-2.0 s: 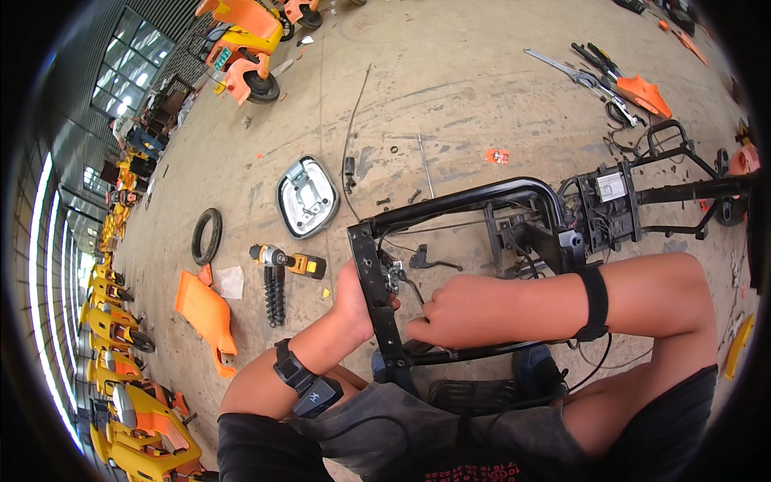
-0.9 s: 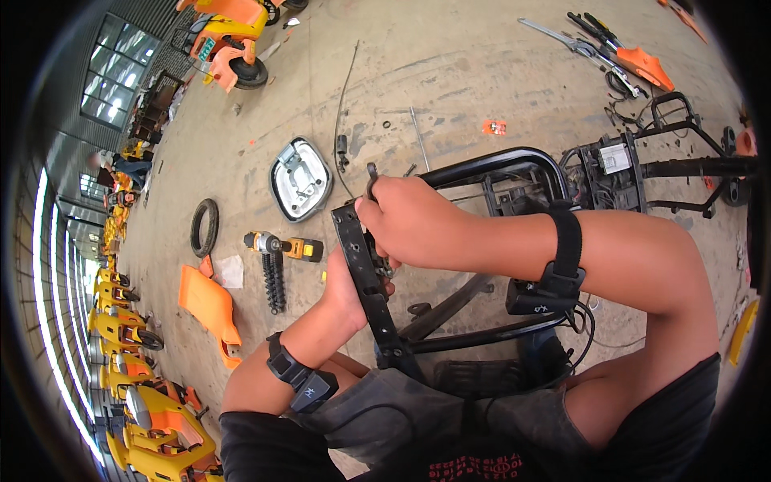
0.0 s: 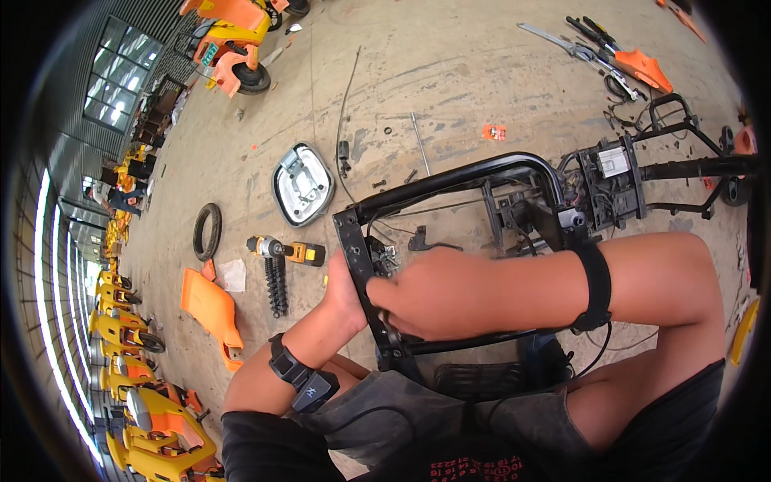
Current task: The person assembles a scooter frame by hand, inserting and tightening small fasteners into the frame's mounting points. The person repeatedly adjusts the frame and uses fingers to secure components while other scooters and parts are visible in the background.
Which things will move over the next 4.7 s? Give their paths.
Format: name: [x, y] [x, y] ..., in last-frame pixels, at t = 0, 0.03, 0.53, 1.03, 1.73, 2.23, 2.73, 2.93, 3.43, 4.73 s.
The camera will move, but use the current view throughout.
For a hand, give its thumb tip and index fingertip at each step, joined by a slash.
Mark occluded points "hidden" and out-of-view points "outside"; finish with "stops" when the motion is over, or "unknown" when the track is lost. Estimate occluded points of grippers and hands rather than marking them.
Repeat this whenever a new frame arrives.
dark metal wrench: [388, 268] [389, 270] [398, 301] [403, 291] [374, 200] [363, 198] [357, 198] [360, 194] [357, 213] [420, 309]
right hand: [390, 317]/[397, 296] [398, 321]/[403, 302] [424, 330]/[417, 322] [429, 322]/[422, 315] [367, 215]/[386, 233] [358, 210]/[379, 209] [353, 209]/[376, 207] [357, 207]/[378, 207] [355, 232]/[374, 221] [433, 305]/[440, 294]

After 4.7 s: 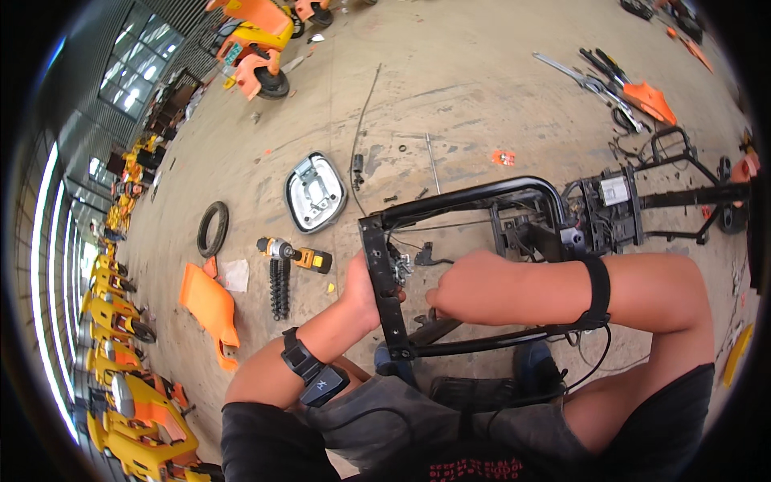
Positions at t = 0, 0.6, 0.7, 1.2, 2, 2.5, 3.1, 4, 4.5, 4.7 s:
dark metal wrench: [431, 313] [441, 288] [442, 284] [450, 263] [439, 257] [420, 255] [430, 306] [435, 254] [442, 256] [442, 250]
left hand: [375, 244]/[397, 256] [403, 236]/[421, 246] [405, 237]/[424, 245] [414, 229]/[441, 238] [394, 218]/[422, 224] [373, 219]/[388, 225] [346, 143]/[358, 146] [378, 241]/[399, 254] [386, 240]/[415, 268] [375, 234]/[409, 258]
right hand: [444, 310]/[451, 301] [421, 248]/[428, 268] [425, 250]/[432, 269] [435, 250]/[437, 263] [433, 249]/[439, 263] [408, 241]/[428, 248] [422, 297]/[448, 310] [414, 259]/[449, 270] [449, 241]/[449, 256] [447, 237]/[444, 251]

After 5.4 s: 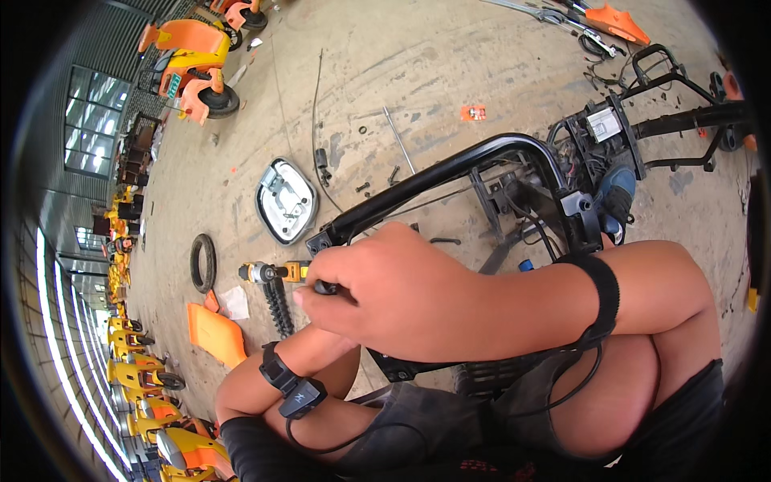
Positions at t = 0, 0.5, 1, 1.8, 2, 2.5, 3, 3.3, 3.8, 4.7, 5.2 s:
dark metal wrench: [325, 288] [380, 327] [408, 326] [416, 290] [410, 290] hidden hidden hidden hidden [407, 325] [414, 309]
left hand: [345, 243]/[383, 254] [347, 252]/[385, 259] [344, 253]/[380, 262] [347, 253]/[383, 260] [351, 252]/[385, 262] [353, 250]/[391, 259] [377, 269]/[390, 257] [361, 266]/[385, 262] [345, 252]/[384, 259] stops
right hand: [316, 297]/[334, 288] [391, 382]/[396, 362] [429, 381]/[444, 369] [411, 305]/[408, 289] [400, 300]/[396, 290] [381, 306]/[375, 297] [367, 309]/[363, 301] [332, 346]/[341, 322] [343, 364]/[355, 345] [418, 356]/[407, 303] [435, 339]/[440, 321]

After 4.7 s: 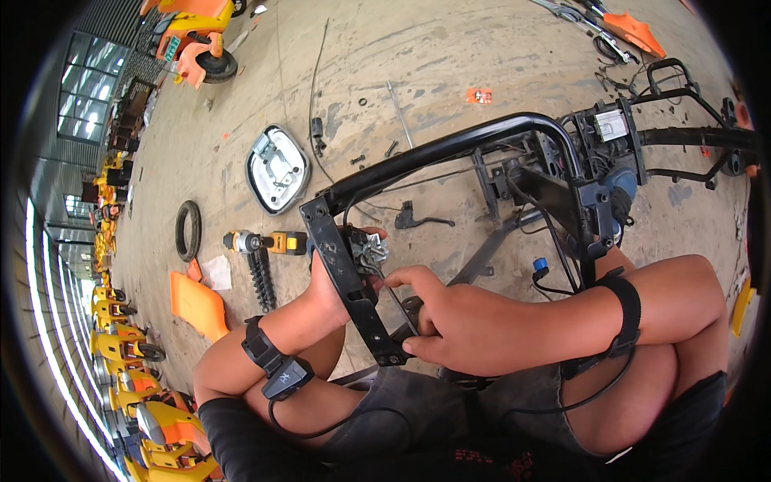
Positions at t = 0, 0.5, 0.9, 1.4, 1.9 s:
dark metal wrench: [401, 307] [407, 290] [395, 277] [415, 253] [431, 279]
right hand: [412, 341]/[403, 283] [428, 323]/[434, 304] [417, 298]/[430, 289] [442, 278]/[432, 263] [404, 314]/[407, 287]

